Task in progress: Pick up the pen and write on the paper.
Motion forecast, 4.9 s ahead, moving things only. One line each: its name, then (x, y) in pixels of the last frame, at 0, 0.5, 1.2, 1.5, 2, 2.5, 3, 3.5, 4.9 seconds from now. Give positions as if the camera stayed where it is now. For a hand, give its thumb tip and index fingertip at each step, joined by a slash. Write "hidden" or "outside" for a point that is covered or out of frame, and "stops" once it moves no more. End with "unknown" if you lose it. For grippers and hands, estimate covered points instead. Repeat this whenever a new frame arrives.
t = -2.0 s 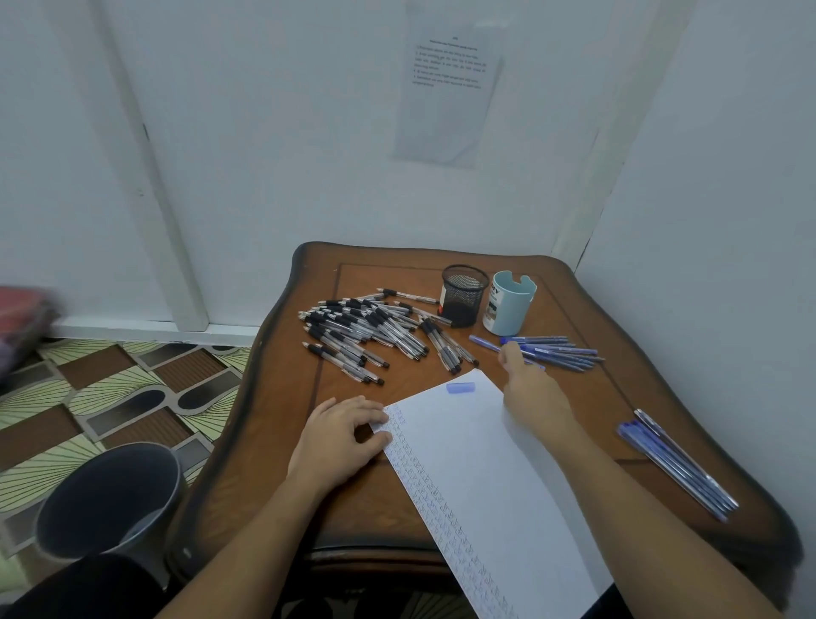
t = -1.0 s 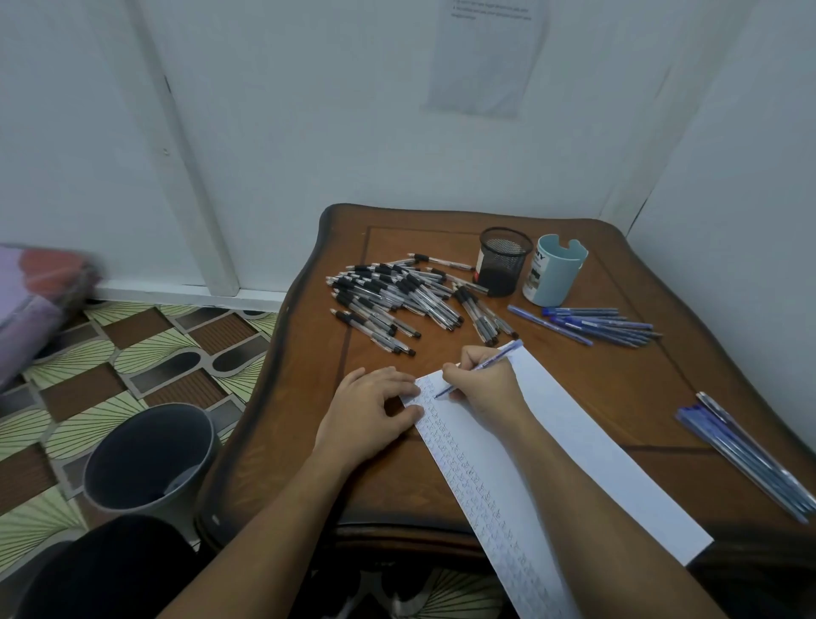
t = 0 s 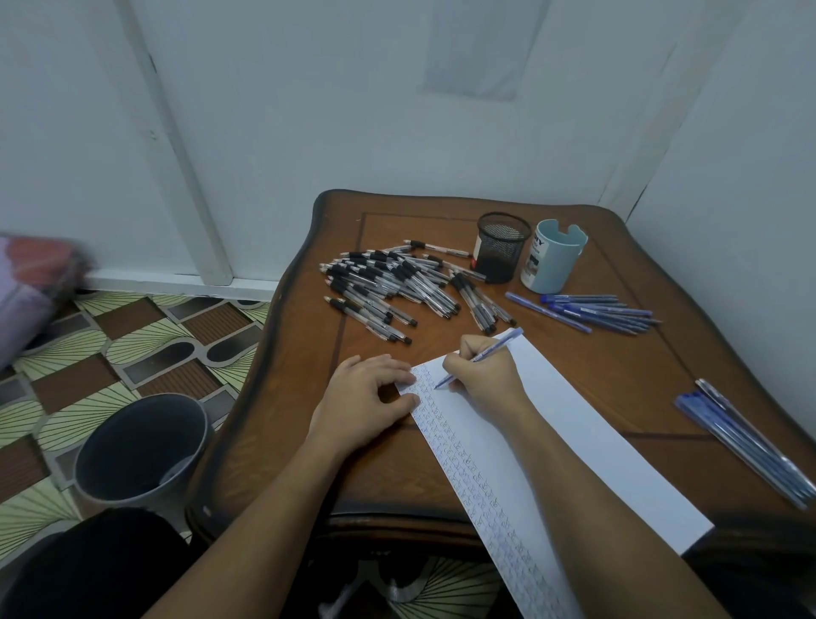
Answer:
light blue ballpoint pen: (479, 357) (480, 357) (505, 348) (532, 352) (469, 379) (482, 366) (479, 362) (458, 369) (743, 419)
translucent blue pen cap: (495, 349) (495, 349) (495, 349) (495, 349) (433, 370) (424, 378) (427, 376) (421, 375) (714, 391)
left hand: (418, 390)/(417, 369) (418, 390)/(417, 369) (419, 390)/(417, 370) (419, 391)/(416, 367) (416, 385)/(416, 350) (414, 376)/(419, 373) (414, 375)/(419, 368) (409, 373)/(415, 366) (437, 406)/(420, 372)
right hand: (446, 359)/(462, 369) (447, 359)/(463, 370) (470, 325)/(469, 347) (503, 320)/(502, 329) (439, 368)/(437, 361) (446, 352)/(430, 355) (447, 363)/(449, 368) (441, 361)/(429, 387) (766, 420)/(755, 418)

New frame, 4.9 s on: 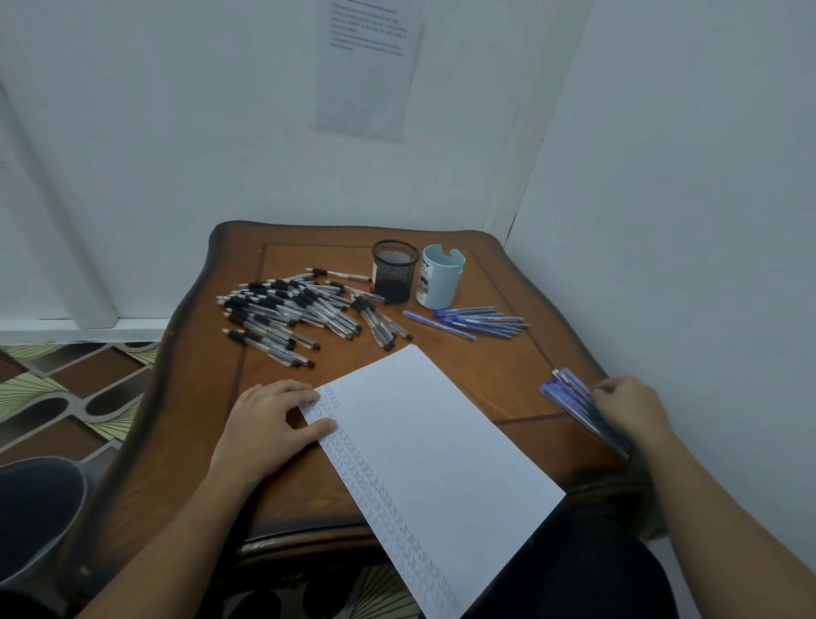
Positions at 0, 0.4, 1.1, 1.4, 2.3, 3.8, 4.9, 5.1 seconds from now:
light blue ballpoint pen: (440, 325) (440, 325) (440, 351) (447, 345) (424, 355) (373, 375) stops
translucent blue pen cap: (414, 316) (414, 316) (417, 341) (426, 335) (366, 360) stops
right hand: (599, 394)/(594, 394) (477, 339)/(459, 325) (452, 353)/(455, 342) (449, 347)/(441, 343) (433, 337)/(417, 333) (340, 385)/(356, 393) (344, 386)/(359, 392) (346, 383)/(361, 390)

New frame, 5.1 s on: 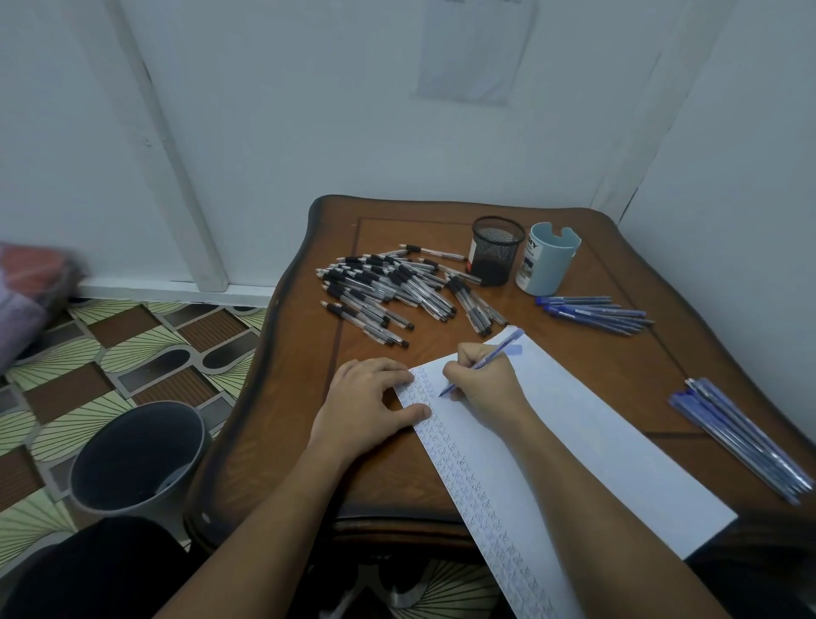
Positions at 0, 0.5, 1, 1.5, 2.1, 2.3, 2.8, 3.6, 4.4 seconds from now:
light blue ballpoint pen: (482, 361) (539, 345) (482, 383) (490, 393) (479, 377) (468, 362) (465, 367) (674, 354) hidden
translucent blue pen cap: (513, 350) (513, 350) (442, 373) (428, 389) (434, 378) (433, 375) (433, 379) (678, 332) hidden
left hand: (431, 401)/(416, 370) (431, 400)/(416, 367) (424, 387)/(416, 370) (419, 381)/(421, 381) (416, 374)/(421, 369) (418, 377)/(423, 370) (419, 381)/(421, 373) (435, 418)/(419, 373) (442, 418)/(424, 373)
right hand: (443, 368)/(459, 378) (506, 308)/(495, 326) (449, 378)/(445, 368) (439, 368)/(443, 368) (454, 375)/(452, 374) (472, 354)/(450, 358) (459, 366)/(480, 341) (687, 379)/(676, 360) (635, 336)/(612, 322)

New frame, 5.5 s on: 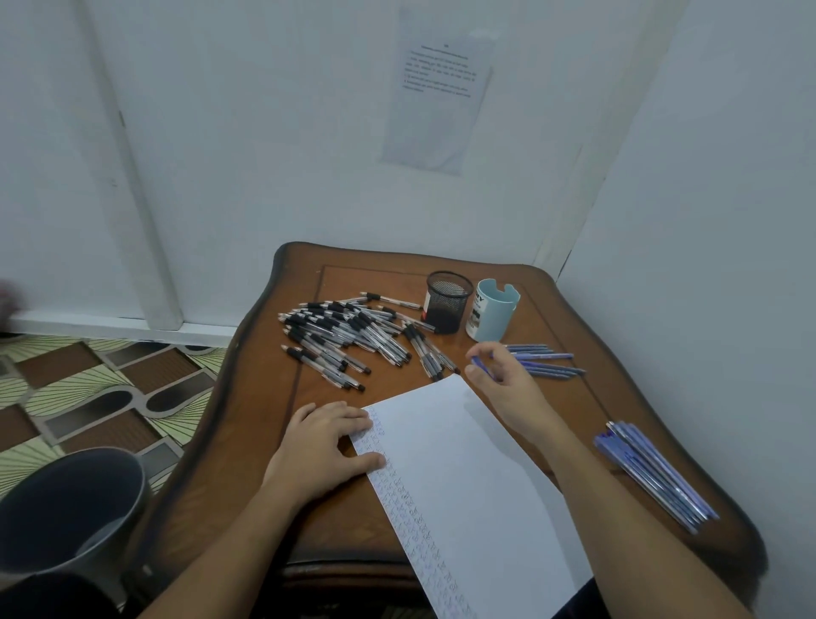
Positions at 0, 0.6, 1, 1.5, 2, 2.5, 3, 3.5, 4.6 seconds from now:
blue retractable pen: (486, 370) (438, 392) (421, 399) (421, 405) (423, 404) (424, 404) (424, 404) (440, 387) (674, 464)
right hand: (465, 364)/(464, 353) (394, 386)/(405, 396) (382, 402)/(399, 415) (385, 412)/(402, 422) (390, 408)/(405, 420) (390, 409)/(405, 422) (392, 409)/(406, 421) (446, 356)/(423, 371) (667, 446)/(659, 456)

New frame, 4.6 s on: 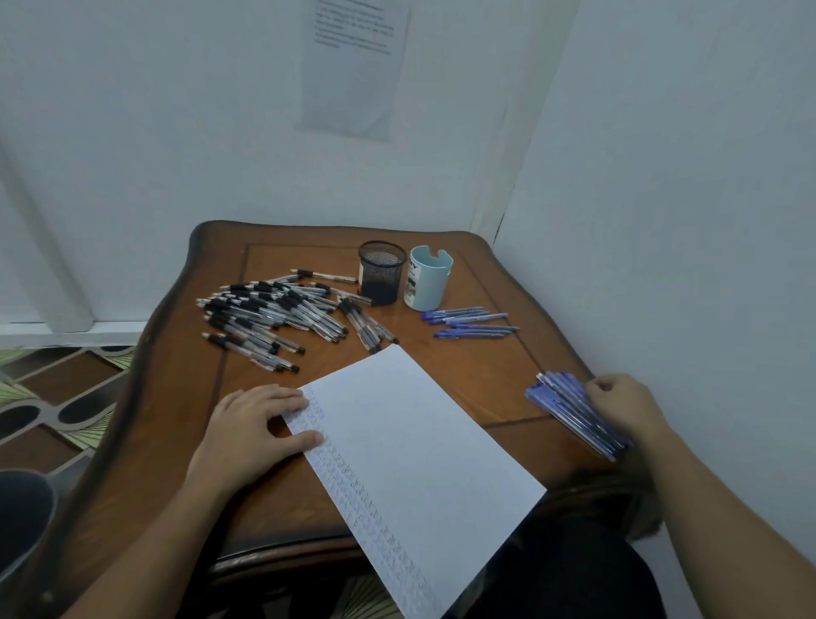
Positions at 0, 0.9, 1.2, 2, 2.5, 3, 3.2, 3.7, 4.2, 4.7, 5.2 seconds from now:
blue retractable pen: (469, 336) (451, 327) (421, 328) (371, 380) (362, 382) (364, 381) (364, 381) (363, 381) (390, 371) (381, 357) (532, 360)
right hand: (590, 388)/(584, 398) (446, 328)/(439, 324) (397, 325)/(399, 322) (322, 369)/(333, 386) (326, 393)/(342, 402) (329, 390)/(345, 399) (330, 394)/(346, 401) (330, 392)/(344, 404) (352, 362)/(355, 379) (379, 329)/(360, 343) (533, 377)/(525, 355)

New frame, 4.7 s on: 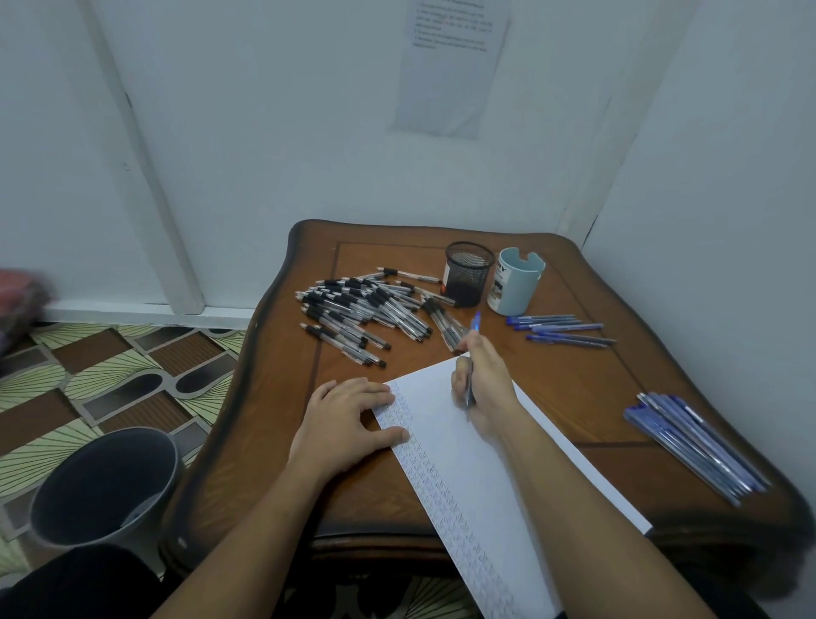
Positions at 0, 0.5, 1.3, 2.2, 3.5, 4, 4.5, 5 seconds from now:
blue retractable pen: (471, 360) (638, 378) hidden hidden hidden hidden hidden hidden
blue retractable pen: (575, 337) (575, 337) (571, 336) (468, 355) (456, 387) (457, 388) (456, 388) (485, 379)
right hand: (469, 331)/(449, 345) (639, 398)/(629, 372) (558, 340)/(541, 329) (490, 319)/(447, 342) (419, 394)/(433, 404) (421, 394)/(437, 404) (422, 393)/(438, 404) (451, 359)/(449, 382)

